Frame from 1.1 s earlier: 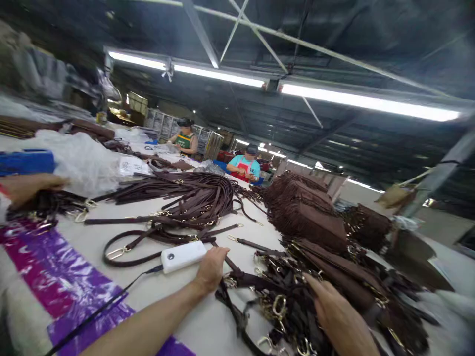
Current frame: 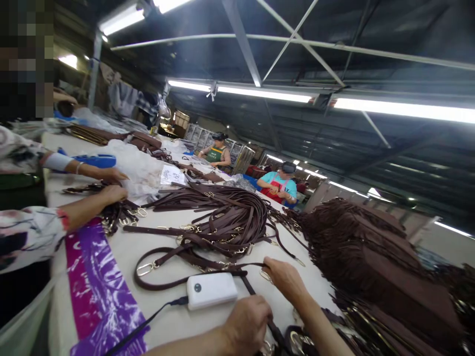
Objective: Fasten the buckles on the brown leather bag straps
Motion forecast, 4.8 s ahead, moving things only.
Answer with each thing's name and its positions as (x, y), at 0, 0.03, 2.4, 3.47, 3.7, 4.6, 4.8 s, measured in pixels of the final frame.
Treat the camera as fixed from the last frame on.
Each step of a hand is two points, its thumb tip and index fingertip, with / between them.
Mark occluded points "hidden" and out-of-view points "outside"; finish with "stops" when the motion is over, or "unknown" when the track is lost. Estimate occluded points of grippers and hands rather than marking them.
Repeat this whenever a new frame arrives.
brown leather strap with gold clasp: (174, 282) (175, 282) (169, 248) stops
left hand: (267, 328)/(273, 325) (268, 325)/(274, 320) (369, 318)/(380, 348) outside outside/(302, 355) outside outside
right hand: (265, 268)/(264, 271) (268, 270)/(268, 274) outside outside outside outside outside

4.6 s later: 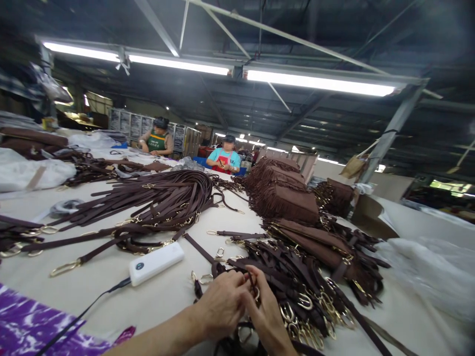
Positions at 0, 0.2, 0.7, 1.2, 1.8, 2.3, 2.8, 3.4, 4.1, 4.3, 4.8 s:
brown leather strap with gold buckle: (249, 287) (248, 290) (255, 296) (252, 301) (248, 293) (246, 288) (242, 288) (237, 310) (250, 298) (247, 297) (241, 298)
left hand: (249, 301)/(254, 296) (247, 301)/(253, 300) (250, 305)/(258, 303) (246, 313)/(244, 313) (240, 300)/(249, 301) (238, 290)/(246, 292) (236, 278)/(243, 285) (247, 316)/(253, 309) (240, 302)/(245, 289) (239, 300)/(243, 290) (238, 312)/(243, 297)
right hand: (248, 282)/(246, 268) (254, 276)/(245, 275) (298, 264)/(293, 269) (260, 277)/(259, 286) (257, 276)/(252, 277) (254, 275)/(249, 276) (246, 291)/(239, 274) (240, 313)/(228, 308) (258, 288)/(270, 306) (251, 287)/(262, 307) (242, 288)/(251, 309)

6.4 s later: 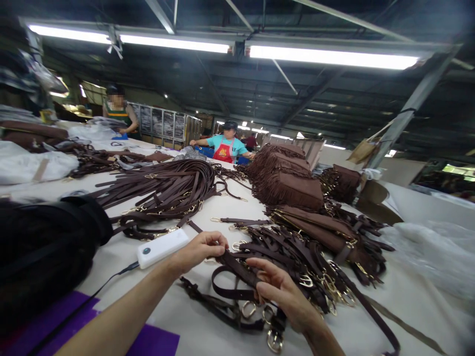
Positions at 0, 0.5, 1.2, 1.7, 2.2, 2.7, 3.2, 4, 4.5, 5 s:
brown leather strap with gold buckle: (239, 272) (236, 278) (245, 279) (242, 283) (240, 288) (239, 284) (241, 280) (242, 278) (238, 279) (236, 278)
left hand: (226, 255)/(224, 253) (237, 267)/(235, 267) (241, 285)/(244, 271) unknown
right hand: (255, 284)/(245, 263) (241, 276)/(238, 269) (248, 272)/(259, 291) (193, 255)/(192, 259) unknown

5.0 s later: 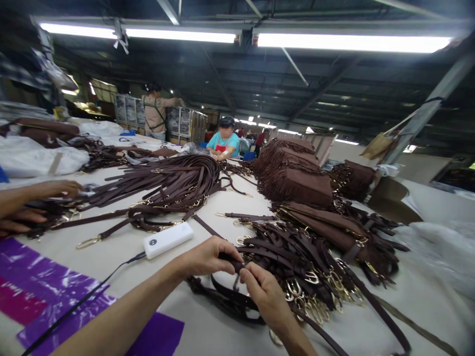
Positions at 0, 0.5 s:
right hand: (243, 268)/(244, 286) (246, 279)/(237, 289)

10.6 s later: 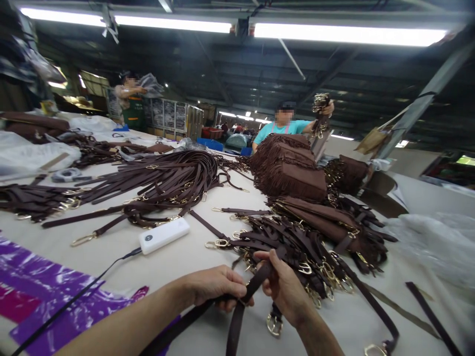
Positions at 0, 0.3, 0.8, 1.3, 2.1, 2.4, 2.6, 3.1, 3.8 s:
brown leather strap with gold buckle: (246, 295) (243, 296) (243, 285) (240, 279) (236, 268) (236, 270) (234, 275) (233, 262) (236, 269)
left hand: (247, 297)/(251, 306) (249, 289)/(240, 299) (246, 287)/(242, 294) (245, 279)/(241, 286) (242, 259)/(245, 261) (241, 263)/(244, 265) (242, 262)/(244, 266) (233, 264)/(233, 258) (238, 282)/(238, 266)
right hand: (268, 251)/(256, 258) (255, 262)/(254, 278) (255, 260)/(256, 274) (255, 256)/(254, 270) (235, 284)/(230, 270) (238, 280)/(230, 284) (235, 287)/(227, 283) (245, 274)/(240, 264) (242, 264)/(243, 282)

